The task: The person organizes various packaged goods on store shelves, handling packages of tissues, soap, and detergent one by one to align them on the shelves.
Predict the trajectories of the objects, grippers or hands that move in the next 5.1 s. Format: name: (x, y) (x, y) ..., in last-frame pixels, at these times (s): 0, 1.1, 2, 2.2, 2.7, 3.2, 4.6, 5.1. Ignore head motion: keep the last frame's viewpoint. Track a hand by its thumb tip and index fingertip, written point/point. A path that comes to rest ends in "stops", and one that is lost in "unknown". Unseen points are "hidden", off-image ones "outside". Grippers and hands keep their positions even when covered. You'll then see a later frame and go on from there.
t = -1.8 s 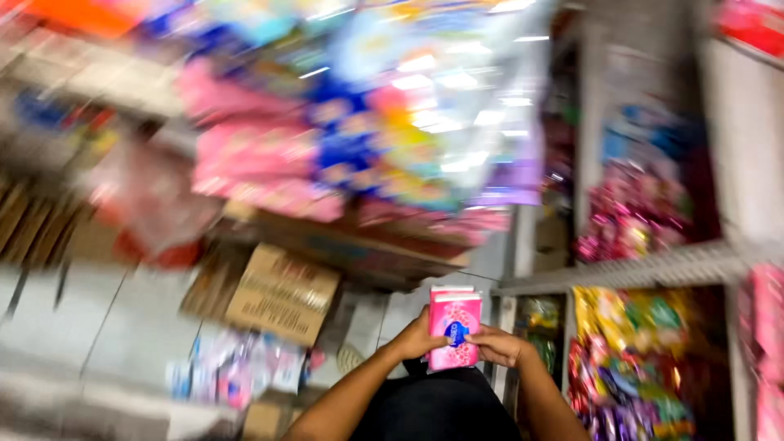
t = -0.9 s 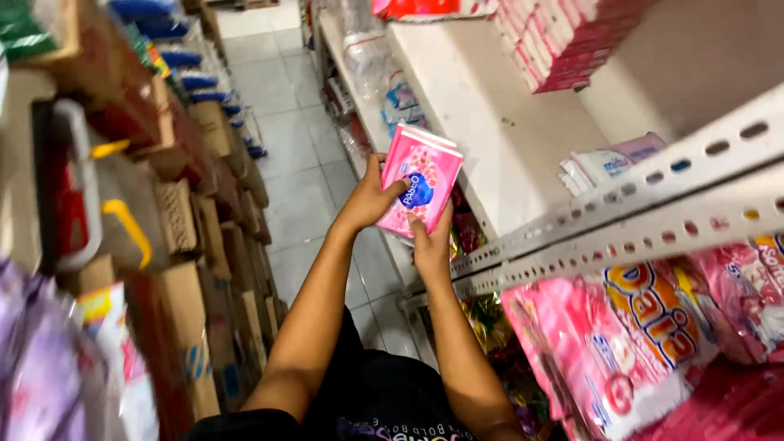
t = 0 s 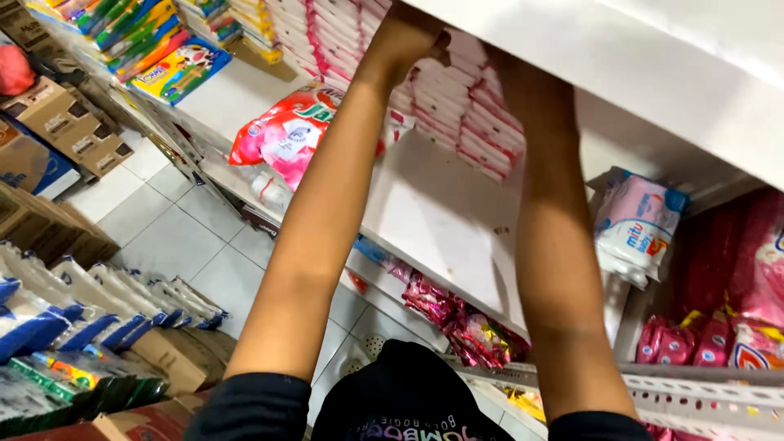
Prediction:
red Jaz1 detergent bag: (300, 132) (300, 132) (383, 278) (458, 309) (528, 289) (556, 313) stops
left hand: (453, 22)/outside (467, 132)/(430, 106) (349, 309)/(337, 267) (436, 339)/(429, 293) (511, 286)/(501, 251) (389, 355)/(378, 334) outside unknown
right hand: (484, 58)/(511, 12) (552, 166)/(562, 143) (424, 308)/(449, 270) (511, 342)/(529, 306) (577, 315)/(586, 290) outside/(402, 440) outside unknown

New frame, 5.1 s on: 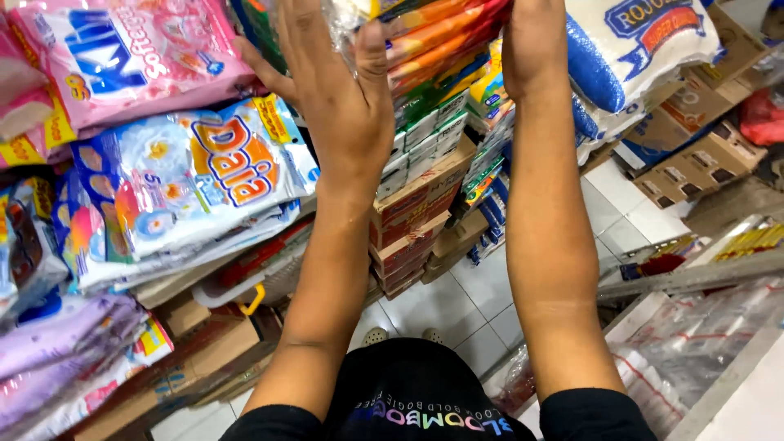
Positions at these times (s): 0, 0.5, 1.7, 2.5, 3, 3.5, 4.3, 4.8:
stack of Tessa tissue packs with blue top: (423, 37) (572, 73) outside outside stops
stack of Tessa tissue packs with green sheep top: (435, 92) (435, 92) (435, 92) (435, 92) (435, 92) (377, 144) (776, 391) outside
left hand: (373, 32)/outside (483, 87)/(445, 12) outside outside (454, 303)/(437, 294) (367, 205)/(300, 167) (714, 377)/(700, 340) outside

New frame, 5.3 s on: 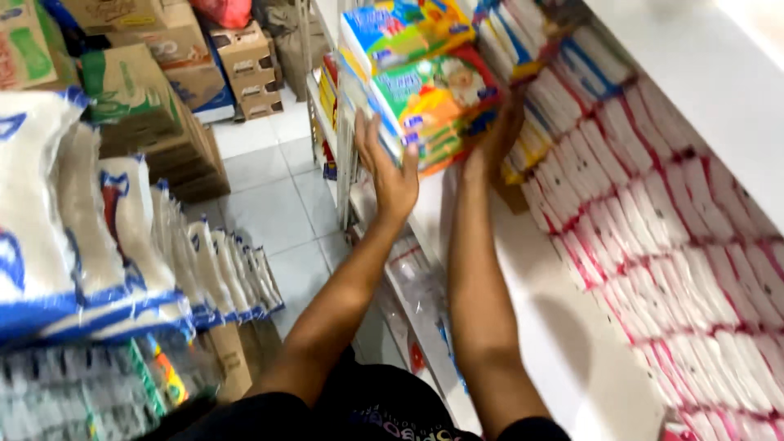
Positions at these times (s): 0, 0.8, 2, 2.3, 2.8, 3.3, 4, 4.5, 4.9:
stack of Tessa tissue packs with green sheep top: (435, 96) (355, 143) stops
green Paseo tissue multipack (yellow-blue-yellow): hidden hidden outside outside (263, 334) (430, 249) (423, 204) (416, 198) (416, 198)
left hand: (412, 141)/(371, 115) (359, 221)/(321, 178) outside outside (227, 408)/(210, 355) (382, 223)/(391, 209) (405, 242)/(404, 221) (393, 244)/(385, 226) (172, 333)/(159, 329)
right hand: (509, 102)/(517, 87) (515, 159)/(504, 146) outside outside (336, 340)/(343, 304) (430, 291)/(456, 275) (414, 247)/(455, 235) (413, 257)/(455, 254) (158, 284)/(153, 279)

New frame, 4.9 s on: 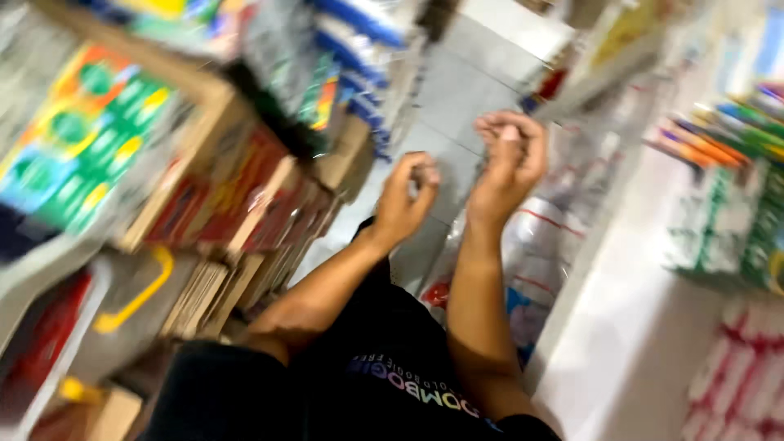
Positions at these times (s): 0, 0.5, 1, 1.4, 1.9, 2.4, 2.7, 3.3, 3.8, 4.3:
green Paseo tissue multipack (blue-yellow-orange): (86, 141) (111, 116) (398, 208) (605, 282) outside outside outside outside stops
left hand: (434, 180)/(429, 168) (217, 201)/(137, 184) (366, 255)/(342, 220) (526, 257)/(523, 229) outside (753, 167)/outside (740, 167)/outside (551, 127)/(555, 112) outside outside
right hand: (508, 131)/(500, 121) (216, 98)/(230, 63) (449, 220)/(459, 212) (600, 313)/(630, 302) outside outside outside (595, 97)/(586, 102) (136, 92)/(136, 70) unknown

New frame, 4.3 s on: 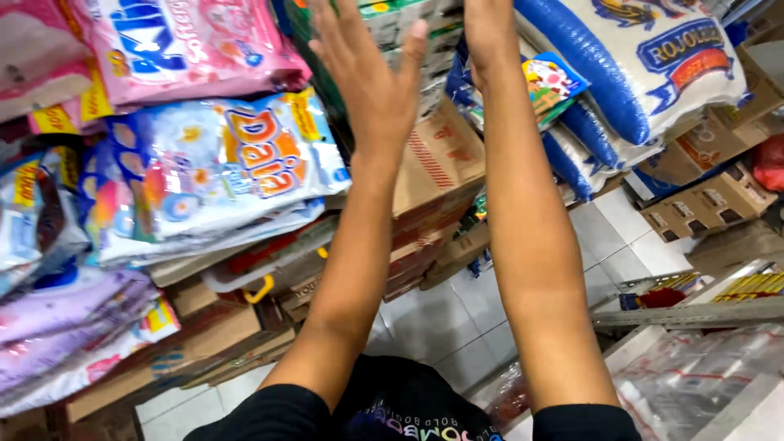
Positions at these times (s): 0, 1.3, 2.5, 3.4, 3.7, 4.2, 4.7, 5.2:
green Paseo tissue multipack (blue-orange-yellow): (398, 18) outside outside stops
left hand: (423, 28)/outside outside outside (459, 68)/(412, 31) (468, 41)/(410, 7) (701, 159)/(675, 105) (748, 300)/(744, 274) outside

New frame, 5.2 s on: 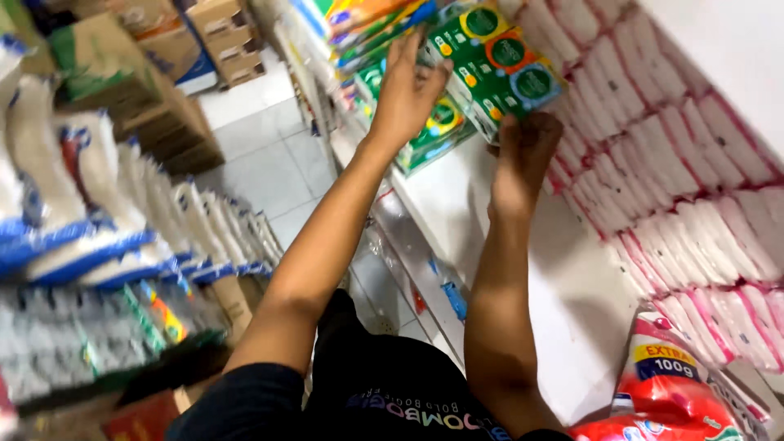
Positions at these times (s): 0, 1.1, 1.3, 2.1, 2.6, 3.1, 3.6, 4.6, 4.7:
green Paseo tissue multipack (yellow-orange-blue): (494, 67) hidden hidden hidden hidden outside stops
green Paseo tissue multipack (yellow-orange-blue): outside outside outside outside (6, 351) (300, 246) (413, 36) outside outside
left hand: (448, 68)/(427, 27) outside outside outside (52, 384)/outside (283, 282)/(257, 250) (367, 54)/(350, 0) (250, 26)/outside (200, 79)/(181, 58)
right hand: (510, 120)/(527, 113) (28, 197)/(37, 197) outside outside (117, 278)/(115, 255) (358, 224)/(358, 210) (442, 112)/(482, 80) (267, 25)/(270, 20) (210, 62)/(214, 61)

